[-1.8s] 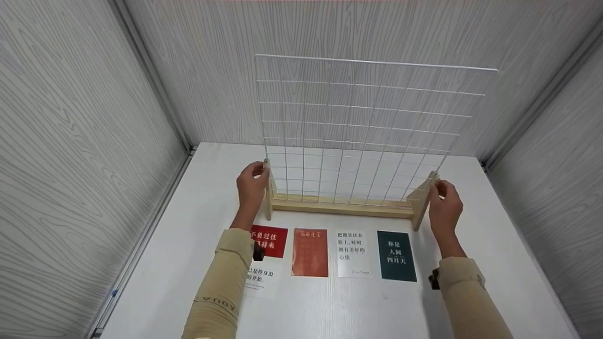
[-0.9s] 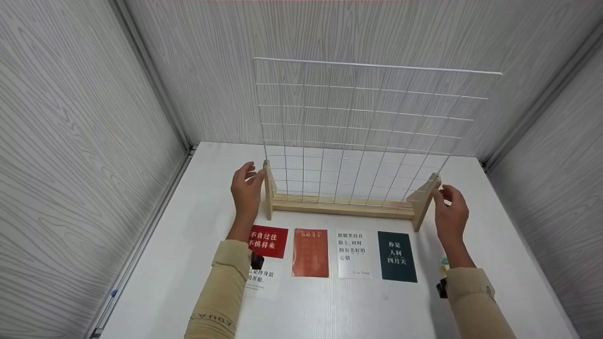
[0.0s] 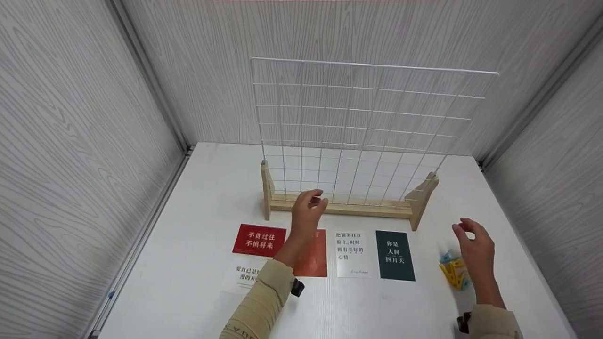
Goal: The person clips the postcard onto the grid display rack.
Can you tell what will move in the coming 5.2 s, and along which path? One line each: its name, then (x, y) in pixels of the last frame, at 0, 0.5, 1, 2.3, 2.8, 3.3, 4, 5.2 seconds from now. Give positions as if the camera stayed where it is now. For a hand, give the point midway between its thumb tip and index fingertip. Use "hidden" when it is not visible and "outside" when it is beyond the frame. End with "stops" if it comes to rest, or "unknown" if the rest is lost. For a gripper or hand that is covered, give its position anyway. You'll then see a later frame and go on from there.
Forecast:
light blue clothespin: (447, 257) (447, 257) (447, 257) (447, 257) (444, 256) (445, 256) (440, 253) (443, 240)
left hand: (322, 191) (367, 214) (378, 225) (378, 230) (380, 228) (379, 228) (383, 228) (382, 214)
right hand: (454, 217) (446, 241) (448, 249) (442, 247) (438, 246) (441, 249) (440, 247) (441, 233)

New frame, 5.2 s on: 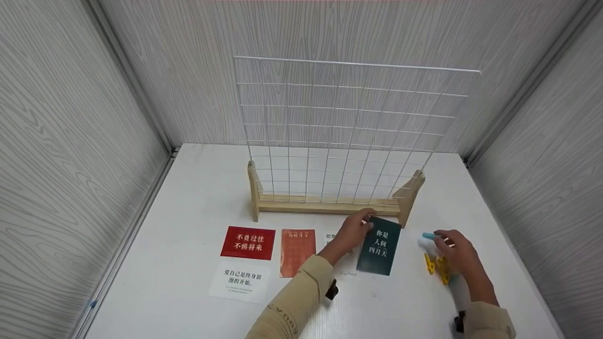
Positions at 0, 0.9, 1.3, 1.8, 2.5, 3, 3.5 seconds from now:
dark green postcard: (379, 246) (373, 240) (362, 240) (352, 241) (348, 240) (334, 229) (313, 218)
light blue clothespin: (431, 236) (421, 223) (412, 218) (397, 215) (390, 212) (382, 207) (370, 201)
left hand: (370, 213) (359, 206) (349, 207) (339, 208) (333, 208) (317, 197) (294, 186)
right hand: (429, 230) (421, 214) (412, 209) (400, 204) (390, 197) (380, 197) (368, 190)

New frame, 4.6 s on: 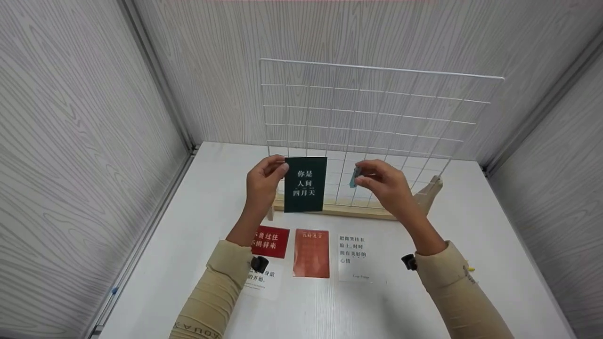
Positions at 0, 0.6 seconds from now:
dark green postcard: (305, 185) (297, 169)
light blue clothespin: (355, 177) (338, 152)
left hand: (283, 157) (274, 144)
right hand: (352, 169) (337, 145)

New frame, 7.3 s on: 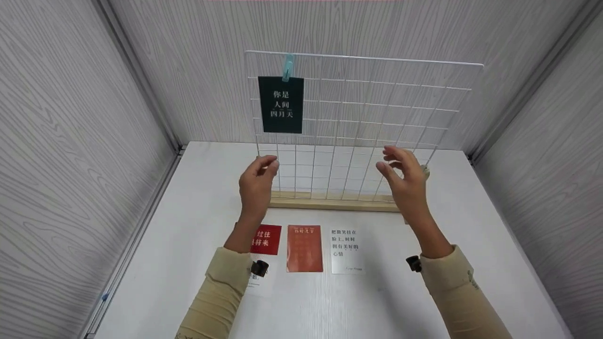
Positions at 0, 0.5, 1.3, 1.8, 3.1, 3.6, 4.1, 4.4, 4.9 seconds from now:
yellow clothespin: hidden (434, 258) (434, 258) (434, 258) hidden (431, 250) (424, 244) stops
left hand: (273, 156) (312, 204) (341, 221) (341, 225) (335, 224) (335, 224) (337, 222) (338, 220) (339, 217)
right hand: (376, 153) (408, 189) (430, 224) (431, 239) (426, 242) (425, 233) (419, 230) (418, 227) (418, 225)

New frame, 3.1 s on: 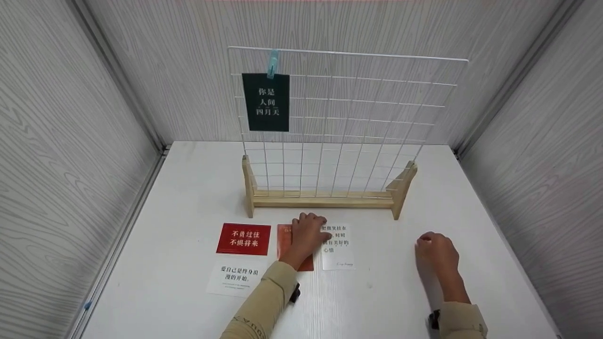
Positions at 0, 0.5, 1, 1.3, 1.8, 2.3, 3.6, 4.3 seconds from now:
white portrait postcard with black text: (337, 247) (338, 246) (340, 244) (340, 244) (338, 249) (336, 252) (343, 241) (342, 207)
yellow clothespin: hidden (420, 245) (413, 239) (414, 237) (412, 235) (409, 234) (397, 219) (386, 189)
left hand: (325, 222) (324, 222) (327, 220) (328, 218) (329, 215) (328, 217) (325, 213) (322, 183)
right hand: (415, 236) (414, 228) (408, 225) (407, 222) (407, 220) (404, 221) (393, 207) (384, 178)

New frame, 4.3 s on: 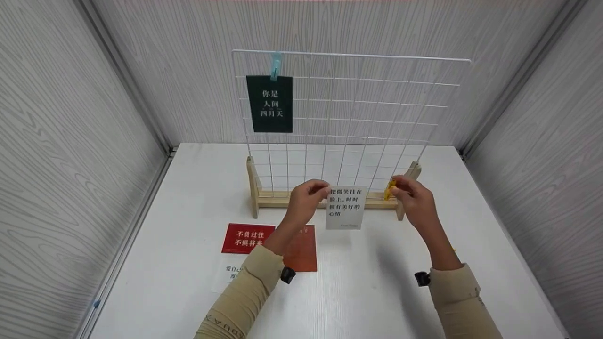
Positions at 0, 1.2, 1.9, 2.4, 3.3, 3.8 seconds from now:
white portrait postcard with black text: (346, 207) (348, 149) (343, 120) (342, 110) stops
yellow clothespin: (389, 189) (384, 137) (377, 101) (368, 87) (363, 76) (360, 73)
left hand: (326, 183) (329, 122) (323, 91) (324, 80) stops
right hand: (388, 179) (384, 126) (379, 93) (370, 76) (365, 66) (362, 63)

